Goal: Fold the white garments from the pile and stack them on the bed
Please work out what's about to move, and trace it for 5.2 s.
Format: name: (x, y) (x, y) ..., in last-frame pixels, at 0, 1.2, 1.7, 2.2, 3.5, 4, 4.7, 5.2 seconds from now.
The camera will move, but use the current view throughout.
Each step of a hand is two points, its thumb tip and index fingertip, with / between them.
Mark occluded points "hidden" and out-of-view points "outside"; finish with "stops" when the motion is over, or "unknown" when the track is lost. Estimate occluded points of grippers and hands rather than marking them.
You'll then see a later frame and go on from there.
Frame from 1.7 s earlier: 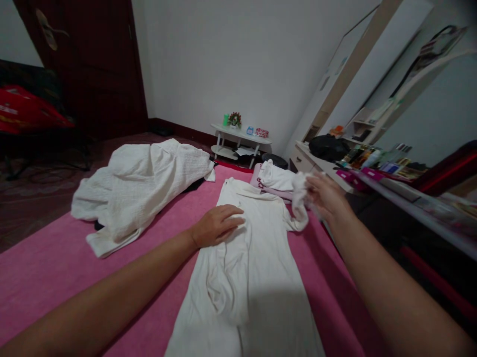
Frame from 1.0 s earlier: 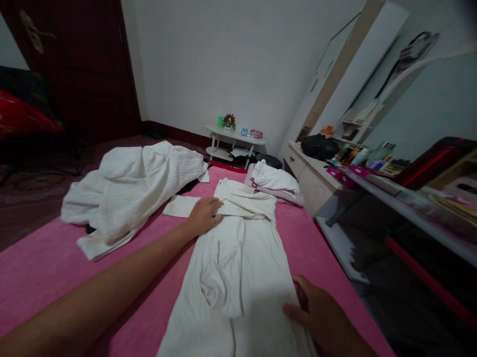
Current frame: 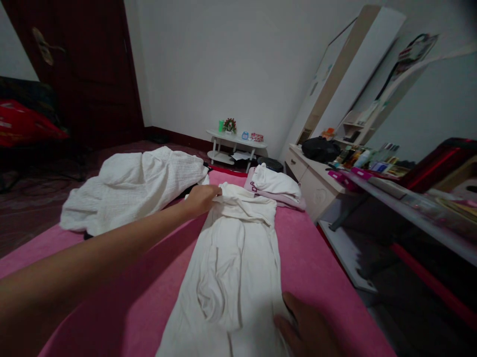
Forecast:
white long-sleeved shirt: (234, 270) (233, 276) (225, 270) (220, 270) (219, 280) (221, 266) stops
left hand: (217, 202)/(220, 199) (234, 184)/(227, 185) unknown
right hand: (276, 317)/(275, 302) (277, 317)/(275, 301) (260, 309)/(254, 291) (241, 337)/(231, 324) (266, 326)/(249, 338) (226, 273)/(220, 251) (261, 219)/(263, 203) (260, 212)/(257, 212)

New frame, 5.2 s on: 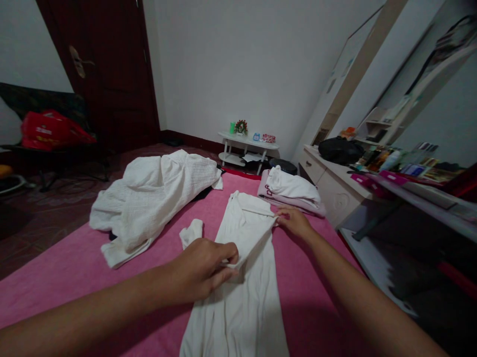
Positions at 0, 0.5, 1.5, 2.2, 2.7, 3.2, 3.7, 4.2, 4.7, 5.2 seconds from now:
white long-sleeved shirt: (242, 276) (238, 265) (235, 282) (248, 279) (239, 284) (234, 318) (241, 302) (242, 308) (241, 307) (244, 295)
left hand: (233, 271)/(230, 269) (204, 213)/(193, 218) (137, 223)/(126, 219) outside unknown
right hand: (277, 219)/(274, 218) (257, 205)/(257, 205) (241, 216)/(247, 206) (248, 218)/(248, 205) (258, 272)/(237, 258) unknown

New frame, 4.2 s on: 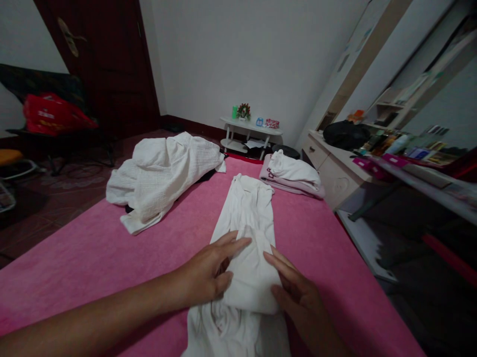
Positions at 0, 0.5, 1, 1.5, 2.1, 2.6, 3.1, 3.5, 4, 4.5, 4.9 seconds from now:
white long-sleeved shirt: (244, 263) (243, 264) (246, 253) (251, 214) (249, 217) (253, 197) (248, 217) (247, 219) (247, 218) (248, 212) (246, 217)
left hand: (227, 277)/(249, 243) (208, 269)/(234, 253) (217, 299)/(234, 291) (235, 195)/(230, 203) (244, 187)/(238, 186) (229, 201)/(236, 199) (249, 195)/(256, 181) (249, 201)/(253, 186) (248, 200)/(251, 187) (232, 212)/(231, 199) (227, 226)/(228, 227)
right hand: (270, 284)/(264, 257) (289, 288)/(269, 273) (265, 321)/(249, 301) (270, 206)/(271, 206) (263, 191)/(267, 189) (287, 223)/(278, 216) (257, 193)/(253, 181) (253, 198)/(252, 185) (252, 196)/(258, 185) (260, 212)/(267, 203) (268, 231)/(264, 228)

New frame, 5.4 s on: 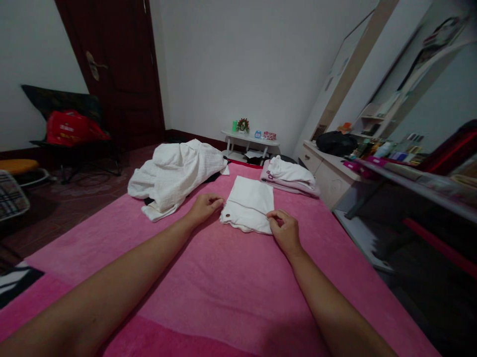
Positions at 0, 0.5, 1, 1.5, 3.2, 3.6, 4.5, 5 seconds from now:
white long-sleeved shirt: (248, 205) (249, 205) (250, 206) (251, 205) (250, 198) (259, 200) (297, 197) hidden
left hand: (223, 201)/(225, 205) (230, 212)/(232, 213) (229, 210)/(232, 212) (236, 228)/(239, 224) (254, 242)/(260, 233) (251, 243)/(260, 241) (254, 237)/(261, 236) (254, 236)/(260, 236)
right hand: (272, 219)/(267, 218) (264, 223)/(262, 221) (270, 224)/(270, 225) (271, 231)/(263, 227) (236, 200)/(258, 189) (255, 201)/(263, 187) (317, 205)/(306, 195) unknown

